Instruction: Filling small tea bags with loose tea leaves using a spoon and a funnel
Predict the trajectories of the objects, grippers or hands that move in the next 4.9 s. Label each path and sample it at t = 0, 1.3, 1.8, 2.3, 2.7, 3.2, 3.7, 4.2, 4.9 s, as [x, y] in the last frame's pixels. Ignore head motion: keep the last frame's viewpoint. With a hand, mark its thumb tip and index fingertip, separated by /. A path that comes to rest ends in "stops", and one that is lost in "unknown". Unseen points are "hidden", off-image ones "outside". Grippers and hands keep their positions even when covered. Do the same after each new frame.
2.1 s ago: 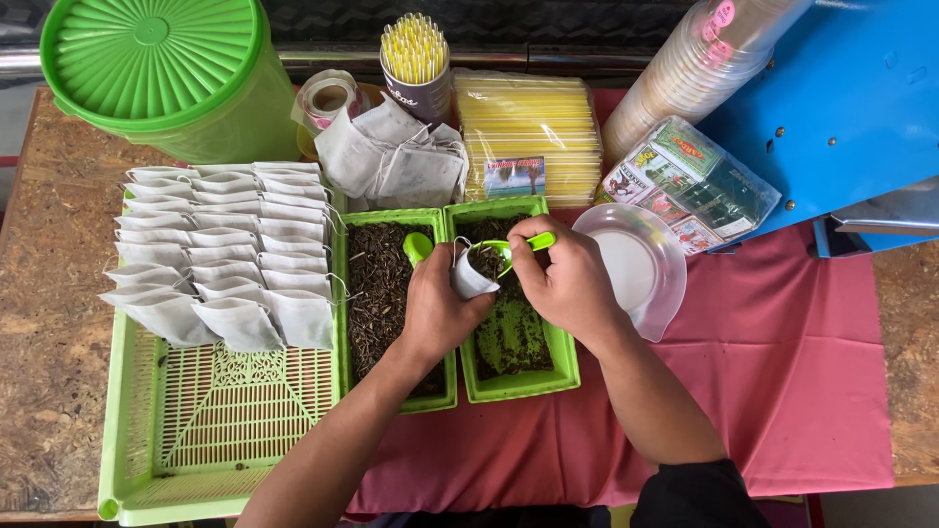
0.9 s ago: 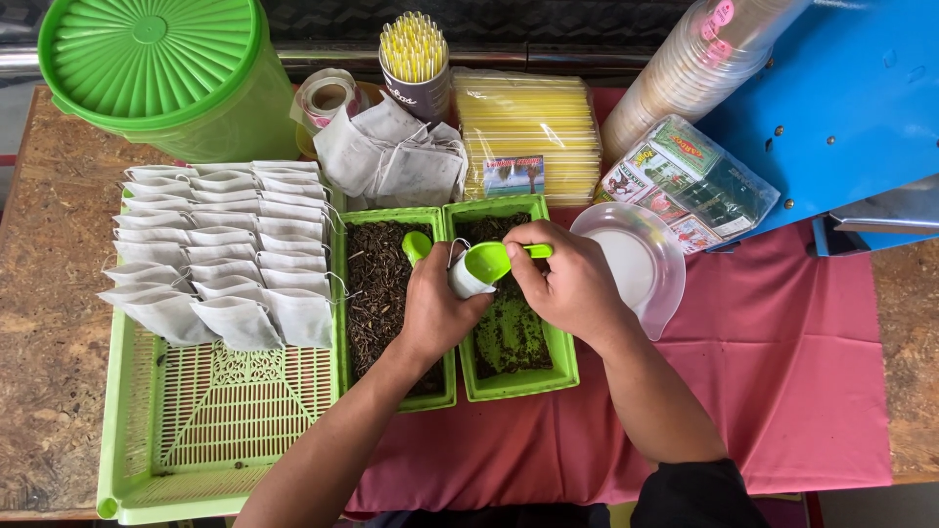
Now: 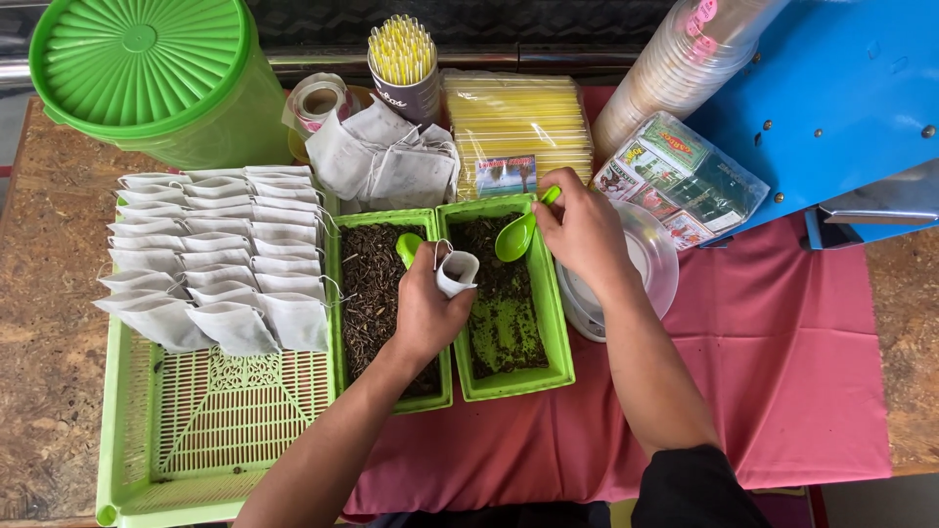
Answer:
white drawstring tea bag: [456, 274] [472, 259] [470, 252] [477, 253] [480, 247] [484, 249] [480, 253] [480, 249] [487, 247]
green plastic spoon: [527, 224] [524, 269] stops
left hand: [466, 287]/[450, 256] [489, 286]/[484, 276] [484, 273]/[480, 271] [483, 275]/[479, 263] [485, 272]/[481, 266] [480, 274]/[479, 269] [476, 273]/[474, 268] [476, 276]/[470, 253] [488, 280]/[479, 258]
right hand: [537, 212]/[542, 188] [501, 259]/[491, 215] [500, 247]/[502, 239] [497, 245]/[491, 240] [497, 241]/[494, 235] [486, 252]/[483, 241] [480, 248]/[483, 247] [482, 245]/[489, 253] [511, 226]/[498, 230]

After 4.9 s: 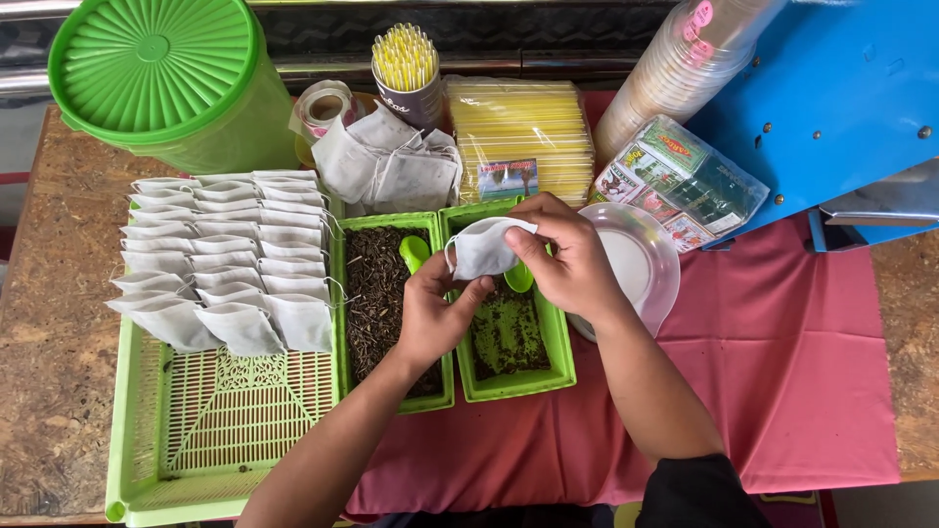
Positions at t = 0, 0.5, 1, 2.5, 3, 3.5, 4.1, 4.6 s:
white drawstring tea bag: [487, 248] [481, 245] [481, 254] [481, 252] [485, 252] [471, 247] [509, 282] [547, 300]
left hand: [488, 281]/[479, 259] [480, 272]/[467, 240] [475, 269]/[470, 258] [488, 274]/[485, 274] [496, 278]/[489, 272] [490, 269]/[483, 272] [517, 302]/[502, 289] [554, 320]/[546, 305]
right hand: [509, 226]/[497, 231] [502, 228]/[491, 231] [483, 256]/[471, 236] [490, 243]/[487, 240] [508, 232]/[505, 221] [543, 250]/[535, 244] [569, 344]/[546, 324] [615, 350]/[614, 339]

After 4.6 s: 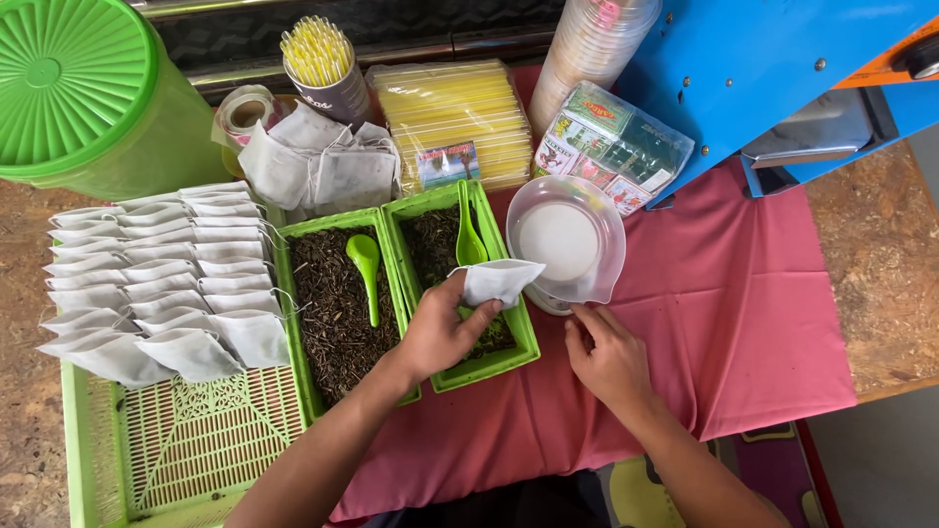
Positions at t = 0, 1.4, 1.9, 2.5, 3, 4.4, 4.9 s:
white drawstring tea bag: [494, 282] [468, 275] [472, 267] [533, 227] [563, 205] [530, 193] [530, 193]
left hand: [503, 300]/[494, 287] [496, 295]/[483, 286] [502, 288]/[486, 271] [533, 252]/[527, 240] [544, 225]/[534, 208] [505, 244]/[501, 247] [430, 278]/[436, 276]
right hand: [571, 322]/[569, 310] [571, 323]/[566, 317] [545, 286]/[550, 257] [564, 222]/[564, 225] [591, 194]/[589, 196] [506, 235]/[502, 231] [431, 268]/[442, 274]

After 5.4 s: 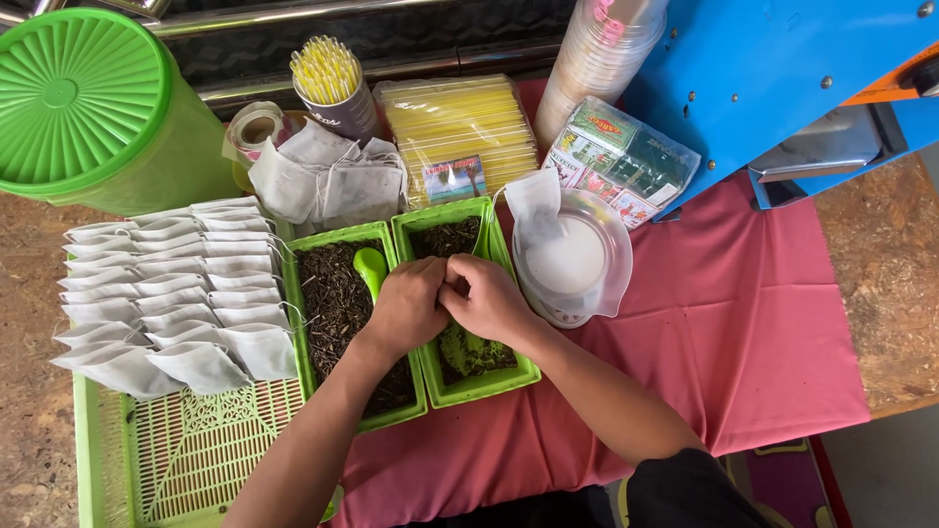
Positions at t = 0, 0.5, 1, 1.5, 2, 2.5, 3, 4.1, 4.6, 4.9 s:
white drawstring tea bag: [537, 204] [537, 204] [537, 204] [537, 204] [540, 203] [551, 215] [512, 264] [216, 348] [130, 375] [114, 392]
left hand: [441, 289]/[443, 291] [445, 293]/[444, 291] [444, 291]/[444, 290] [447, 285]/[450, 284] [519, 243]/[519, 222] [537, 228]/[535, 209] [492, 261]/[495, 259] [247, 351]/[222, 330] [172, 396]/[90, 368] [146, 418]/[111, 433]
right hand: [437, 282]/[454, 291] [438, 283]/[455, 292] [439, 283]/[454, 291] [443, 282]/[450, 287] [547, 232]/[542, 230] [558, 235]/[558, 236] [513, 267]/[506, 222] [234, 348]/[222, 343] [161, 365]/[147, 354] [143, 382]/[131, 376]

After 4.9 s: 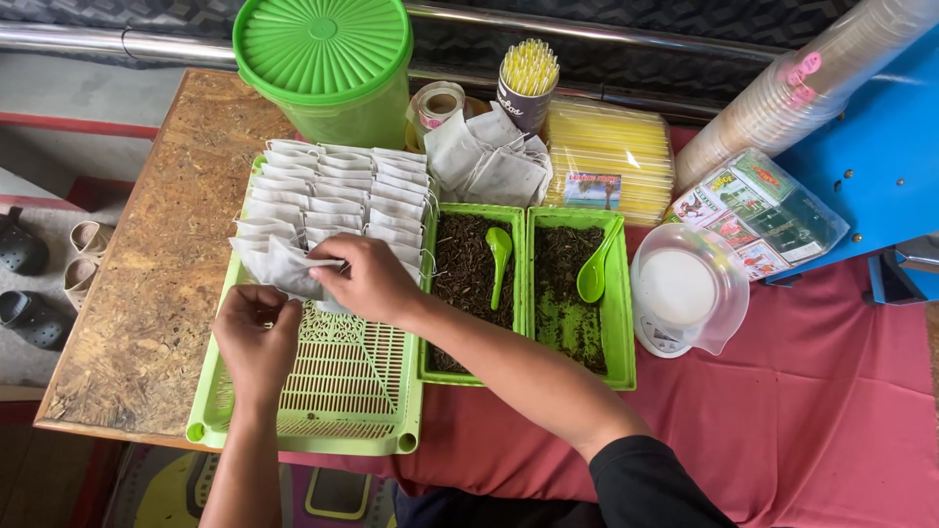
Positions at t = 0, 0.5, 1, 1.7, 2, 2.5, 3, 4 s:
white drawstring tea bag: [296, 271] [270, 285] [274, 285] [271, 275] [267, 276] [266, 274] [280, 286] [280, 286]
left hand: [295, 307]/[272, 308] [312, 322]/[302, 313] [307, 327]/[311, 316] [292, 308]/[291, 294] [288, 312]/[283, 301] [296, 307]/[292, 322] [402, 280]/[409, 253] [528, 235]/[520, 183]
right hand: [315, 273]/[308, 264] [292, 290]/[285, 287] [297, 286]/[305, 296] [301, 284]/[301, 293] [293, 279]/[287, 275] [287, 283]/[284, 264] [400, 264]/[391, 231] [523, 190]/[517, 176]

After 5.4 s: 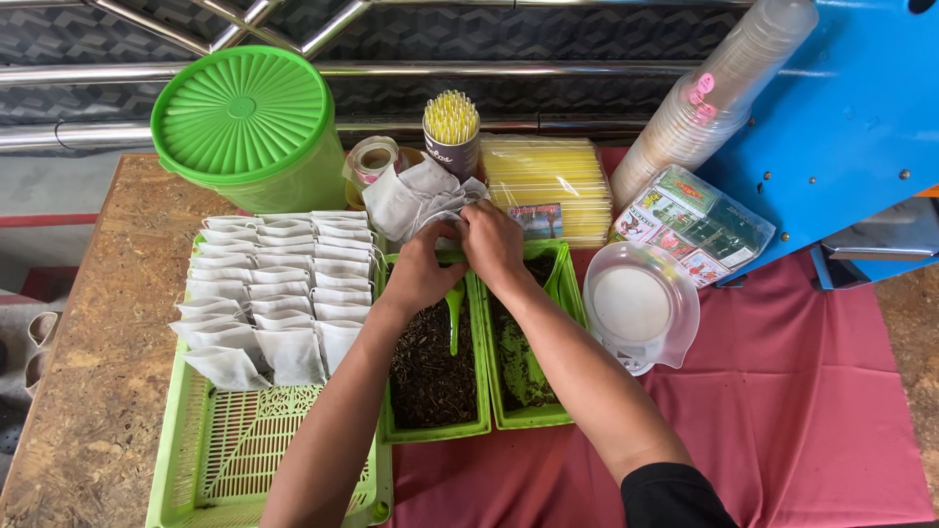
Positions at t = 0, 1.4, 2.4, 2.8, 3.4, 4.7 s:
white drawstring tea bag: [445, 219] [476, 219] [497, 290] [500, 294] [495, 304] [486, 315]
left hand: [465, 262]/[459, 236] [494, 256]/[476, 231] [478, 290]/[476, 287] [484, 291]/[483, 290] [487, 292]/[489, 289] [487, 331]/[478, 292]
right hand: [457, 226]/[462, 224] [508, 219]/[510, 217] [513, 294]/[501, 275] [518, 298]/[506, 278] [509, 309]/[513, 306] [495, 342]/[488, 328]

